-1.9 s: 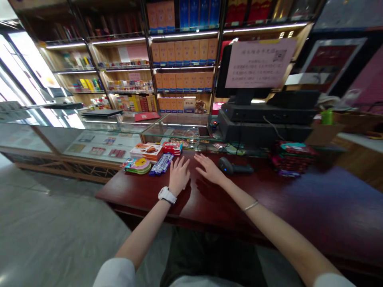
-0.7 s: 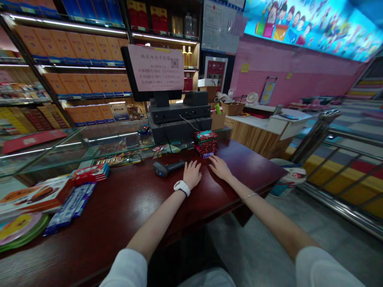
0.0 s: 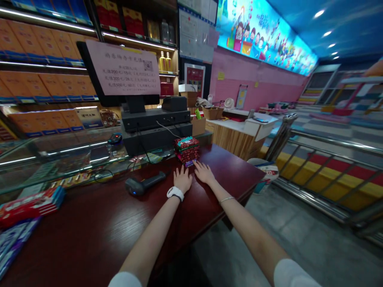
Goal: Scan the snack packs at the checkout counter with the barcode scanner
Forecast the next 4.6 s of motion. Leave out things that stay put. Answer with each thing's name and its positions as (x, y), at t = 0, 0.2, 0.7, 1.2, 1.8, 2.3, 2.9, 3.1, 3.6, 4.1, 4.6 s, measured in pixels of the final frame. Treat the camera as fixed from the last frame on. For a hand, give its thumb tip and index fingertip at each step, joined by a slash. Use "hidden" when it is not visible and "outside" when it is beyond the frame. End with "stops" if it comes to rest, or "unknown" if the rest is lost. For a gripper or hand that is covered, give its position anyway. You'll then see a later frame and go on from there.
purple candy stick pack: (190, 163) (190, 163) (188, 162) (163, 158) (108, 177) (100, 195) (109, 196) (111, 195) stops
left hand: (190, 175)/(188, 168) (191, 175)/(189, 168) (189, 176)/(188, 166) (162, 178)/(163, 163) (108, 194)/(108, 181) (109, 194)/(109, 185) (113, 196)/(115, 186) (116, 198)/(122, 191) (110, 196)/(116, 192) (118, 196)/(116, 189) (119, 197)/(118, 189)
right hand: (196, 170)/(193, 161) (196, 170)/(193, 161) (196, 170)/(191, 160) (174, 168)/(173, 152) (130, 180)/(128, 170) (116, 194)/(119, 192) (121, 193)/(118, 193) (124, 192)/(120, 193) (127, 187)/(123, 187) (128, 188)/(124, 191) (127, 189)/(123, 192)

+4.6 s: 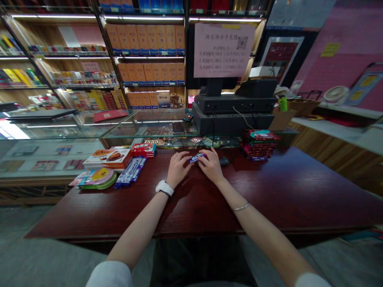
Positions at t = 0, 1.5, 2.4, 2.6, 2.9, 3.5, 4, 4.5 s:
purple candy stick pack: (196, 158) (186, 156) stops
black handheld barcode scanner: (217, 162) (207, 164) (200, 164) (201, 163) (201, 164) (202, 163) stops
left hand: (192, 164)/(193, 158) (182, 161)/(182, 157) stops
right hand: (200, 160)/(196, 161) (206, 173)/(204, 158) (201, 172)/(200, 161) (202, 171)/(200, 161) (201, 172)/(200, 161) (203, 172)/(201, 158) stops

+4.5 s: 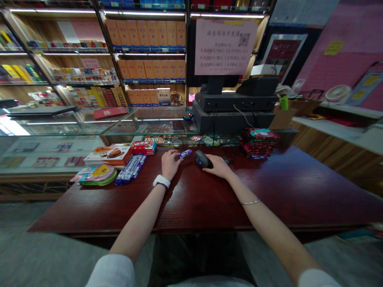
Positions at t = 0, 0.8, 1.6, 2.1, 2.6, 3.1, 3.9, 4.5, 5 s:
purple candy stick pack: (185, 154) (185, 156) (146, 163) (143, 161) stops
left hand: (181, 159)/(181, 155) (182, 162)/(180, 158) (146, 169)/(143, 166) (147, 166)/(144, 165) (148, 169)/(151, 165) (146, 167)/(150, 163) (177, 164)/(178, 153) (234, 173)/(237, 164) (257, 173)/(258, 164)
right hand: (203, 169)/(203, 155) (197, 167)/(195, 151) (159, 172)/(148, 162) (152, 168)/(146, 161) (156, 167)/(148, 161) (156, 167)/(149, 161) (186, 168)/(180, 155) (241, 172)/(239, 157) (261, 172)/(260, 161)

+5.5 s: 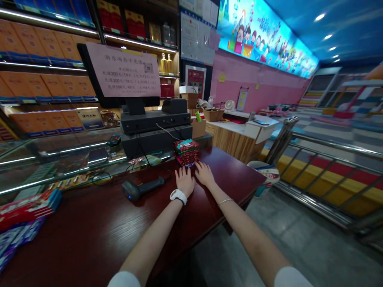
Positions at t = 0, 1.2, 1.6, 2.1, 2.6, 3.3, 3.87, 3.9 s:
purple candy stick pack: (190, 165) (182, 162) (151, 164) (109, 181) (113, 187) (120, 191) (116, 192) (115, 191)
left hand: (192, 178)/(189, 169) (183, 183)/(179, 168) (151, 188)/(147, 168) (106, 202)/(98, 183) (101, 197)/(104, 194) (110, 199)/(114, 194) (104, 200)/(109, 194) (103, 199)/(108, 194)
right hand: (197, 171)/(195, 163) (190, 177)/(186, 161) (163, 180)/(156, 162) (127, 192)/(119, 173) (129, 196)/(120, 179) (130, 187)/(126, 187) (128, 190)/(121, 184) (127, 190)/(120, 183)

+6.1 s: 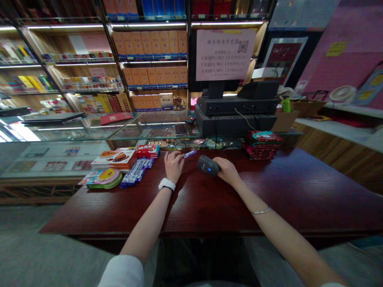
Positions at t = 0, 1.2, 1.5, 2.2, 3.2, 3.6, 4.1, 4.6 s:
purple candy stick pack: (190, 154) (191, 154) (191, 155) (192, 155) (200, 159) (204, 162) (199, 162) (167, 167)
left hand: (183, 158)/(185, 156) (185, 160)/(187, 160) (185, 159)/(187, 159) (187, 160)/(188, 160) (193, 163)/(195, 162) (197, 164)/(199, 163) (192, 163)/(196, 161) (160, 172)/(164, 169)
right hand: (217, 168)/(211, 162) (214, 170)/(214, 167) (216, 168)/(211, 157) (219, 168)/(213, 159) (219, 166)/(211, 153) (214, 164)/(206, 159) (205, 163)/(202, 162) (174, 167)/(169, 167)

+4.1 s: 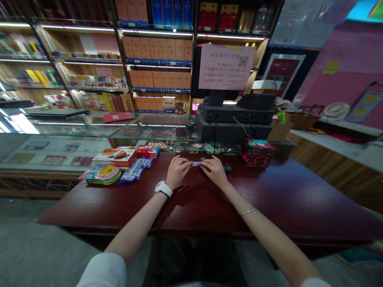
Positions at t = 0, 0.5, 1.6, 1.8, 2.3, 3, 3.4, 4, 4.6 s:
purple candy stick pack: (196, 164) (165, 167) (142, 175) (143, 173) (143, 173) (143, 173) (143, 173) (143, 173) hidden
left hand: (190, 165)/(193, 163) (159, 171)/(163, 169) (143, 181)/(144, 180) (142, 180)/(144, 178) (141, 180)/(143, 173) (176, 176)/(180, 167) (215, 174)/(220, 167) (241, 167)/(245, 158) (247, 161)/(243, 147)
right hand: (201, 166)/(199, 164) (172, 167)/(167, 168) (147, 180)/(144, 172) (146, 181)/(144, 171) (147, 182)/(144, 171) (186, 174)/(181, 161) (226, 175)/(223, 161) (258, 162)/(259, 151) (260, 160)/(274, 150)

